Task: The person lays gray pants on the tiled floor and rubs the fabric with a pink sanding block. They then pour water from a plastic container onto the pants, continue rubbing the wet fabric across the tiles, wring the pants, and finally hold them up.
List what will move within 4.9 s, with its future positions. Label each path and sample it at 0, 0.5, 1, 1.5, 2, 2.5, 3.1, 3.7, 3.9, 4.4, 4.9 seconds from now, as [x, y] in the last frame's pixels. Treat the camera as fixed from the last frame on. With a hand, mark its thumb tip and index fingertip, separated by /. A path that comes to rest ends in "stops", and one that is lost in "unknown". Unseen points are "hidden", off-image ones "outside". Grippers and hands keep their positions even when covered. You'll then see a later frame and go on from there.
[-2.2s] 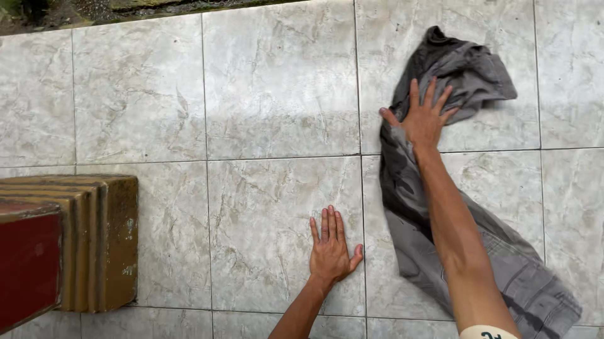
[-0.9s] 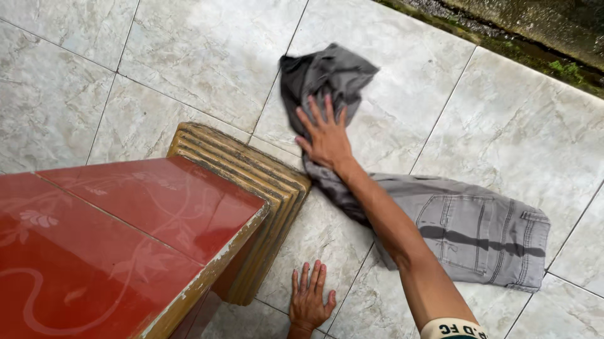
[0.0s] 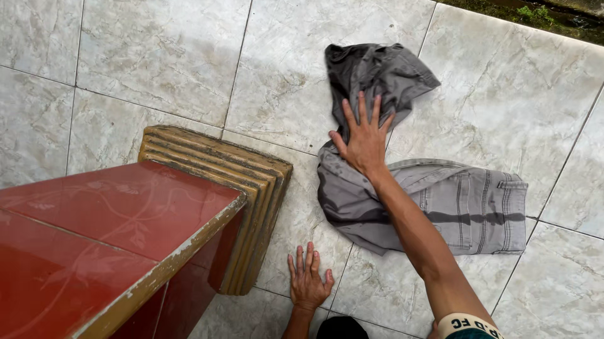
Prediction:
gray pants: [359, 202] [446, 281] outside outside outside outside outside outside outside outside outside
left hand: [328, 268]/[316, 250] [306, 291]/[298, 272] [269, 337]/[254, 327] outside outside [406, 326]/[400, 303] [404, 324]/[410, 303] outside outside outside outside
right hand: [332, 133]/[346, 102] [381, 270]/[386, 242] outside/[264, 323] [305, 293]/[322, 272] outside outside/[446, 335] outside outside outside outside outside

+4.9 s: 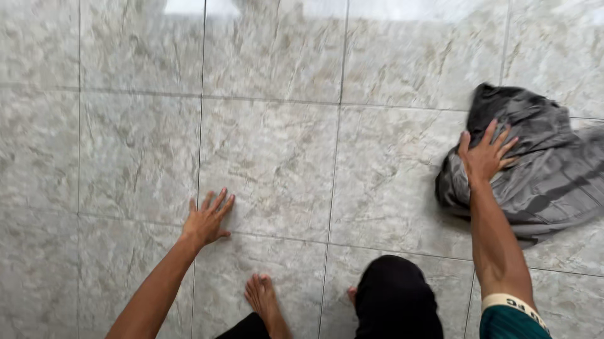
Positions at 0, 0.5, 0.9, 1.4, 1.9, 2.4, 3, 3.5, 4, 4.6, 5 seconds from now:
gray pants: [524, 184] [372, 203] [342, 224] [357, 188] [323, 112] [308, 120] [242, 99] [376, 124] [270, 208] [426, 255] [332, 292]
left hand: [233, 233]/[229, 193] [231, 212]/[226, 183] [215, 210]/[191, 178] [173, 196]/[144, 168] [175, 208]/[140, 192] [175, 212]/[138, 195] [176, 209]/[136, 192] [170, 235]/[136, 206] [175, 240]/[143, 218] [177, 265]/[146, 238] [160, 286]/[126, 256]
right hand: [458, 128]/[491, 111] [279, 196]/[271, 172] [249, 236]/[245, 207] [286, 135]/[291, 110] [231, 37]/[256, 7] [270, 25]/outside [139, 88]/[142, 53] [317, 115]/[333, 86] [171, 215]/[170, 185] [367, 224]/[396, 215] [246, 274]/[243, 248]

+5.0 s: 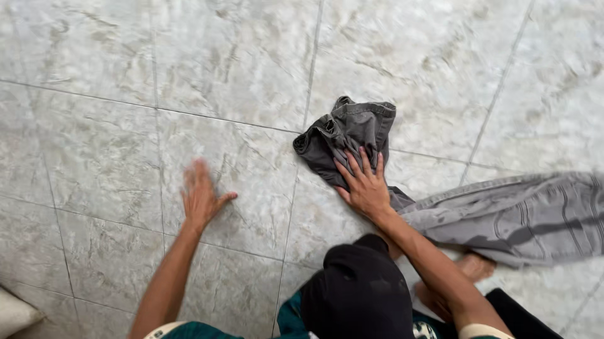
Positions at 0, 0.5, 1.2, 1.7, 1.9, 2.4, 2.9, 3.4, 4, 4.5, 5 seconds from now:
gray pants: [453, 217] [373, 175] [445, 152] [378, 164] [441, 153] [594, 249] outside outside outside outside outside
left hand: [240, 196]/[203, 162] [236, 189]/[185, 166] [260, 220]/[216, 206] [261, 221]/[212, 207] [246, 202]/[223, 208] [410, 138]/[393, 101] [518, 43]/outside [481, 59]/outside [575, 84]/outside [578, 81]/outside outside
right hand: [338, 192]/[339, 163] [251, 200]/[235, 176] [330, 83]/[346, 46] [297, 218]/[280, 197] [367, 174]/[371, 144] [446, 228]/[463, 201] outside [537, 135]/[582, 113] outside outside outside

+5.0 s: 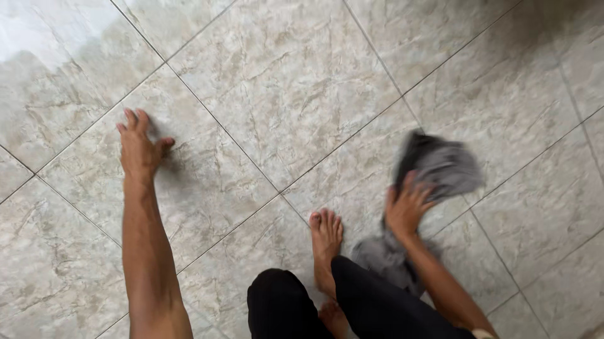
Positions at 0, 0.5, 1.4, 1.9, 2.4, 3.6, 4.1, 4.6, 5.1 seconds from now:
gray pants: [387, 254] [365, 224] [361, 279] [364, 282] [368, 251] [253, 298] [235, 320] outside [43, 336]
left hand: [182, 139]/[142, 106] [239, 210]/[191, 182] [318, 273]/[305, 249] [248, 283]/[241, 275] outside outside outside outside outside
right hand: [390, 184]/[416, 166] [333, 132]/[357, 98] [342, 249]/[339, 224] [322, 272]/[305, 245] [292, 256]/[287, 240] [149, 293]/[139, 267] [148, 297]/[125, 276] outside outside

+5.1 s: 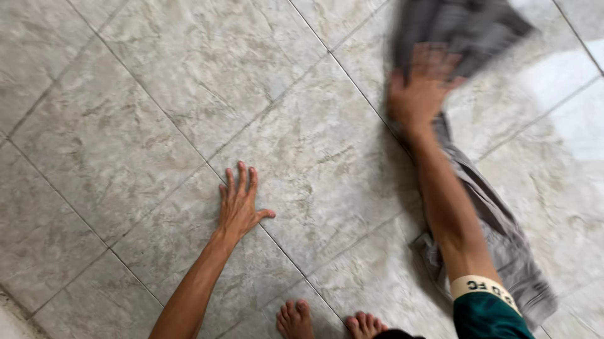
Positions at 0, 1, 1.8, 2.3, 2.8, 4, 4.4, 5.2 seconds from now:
gray pants: [472, 188] [338, 228] [224, 232] [282, 168] [166, 213] [174, 272] [214, 217] outside
left hand: [274, 210]/[254, 168] [171, 291]/[145, 284] [171, 336]/outside [171, 330]/outside [176, 328]/[146, 338] outside outside outside
right hand: [394, 64]/[425, 32] [235, 294]/[217, 271] [129, 328]/[111, 317] [231, 70]/[239, 33] [64, 231]/[60, 198] outside [213, 262]/[204, 239] [241, 331]/[231, 312]

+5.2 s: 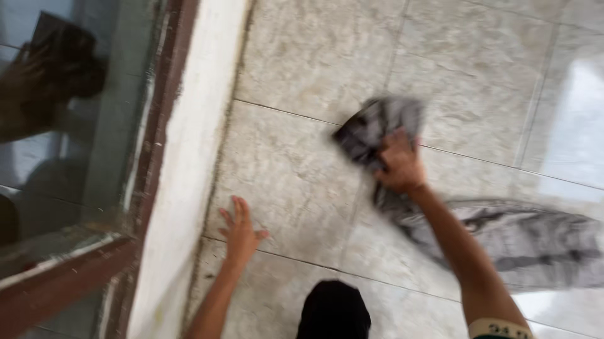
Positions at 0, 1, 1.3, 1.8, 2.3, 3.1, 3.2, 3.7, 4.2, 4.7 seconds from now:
gray pants: [458, 231] [580, 317] [472, 321] [360, 279] outside [397, 318] [386, 325] outside outside outside
left hand: [269, 233]/[240, 198] [258, 289]/[232, 244] [251, 295]/[229, 250] [249, 293]/[244, 269] [239, 323]/[212, 290] [245, 324]/[214, 293] [245, 323]/[213, 292] outside/[210, 313] [284, 318]/[277, 292] [354, 301]/[344, 256]
right hand: [372, 173]/[380, 154] [548, 245]/[576, 244] [420, 225]/[450, 211] [238, 262]/[235, 230] [466, 286]/[498, 291] [425, 249]/[448, 238] [411, 259]/[438, 252] outside/[364, 326] outside/[366, 332] outside

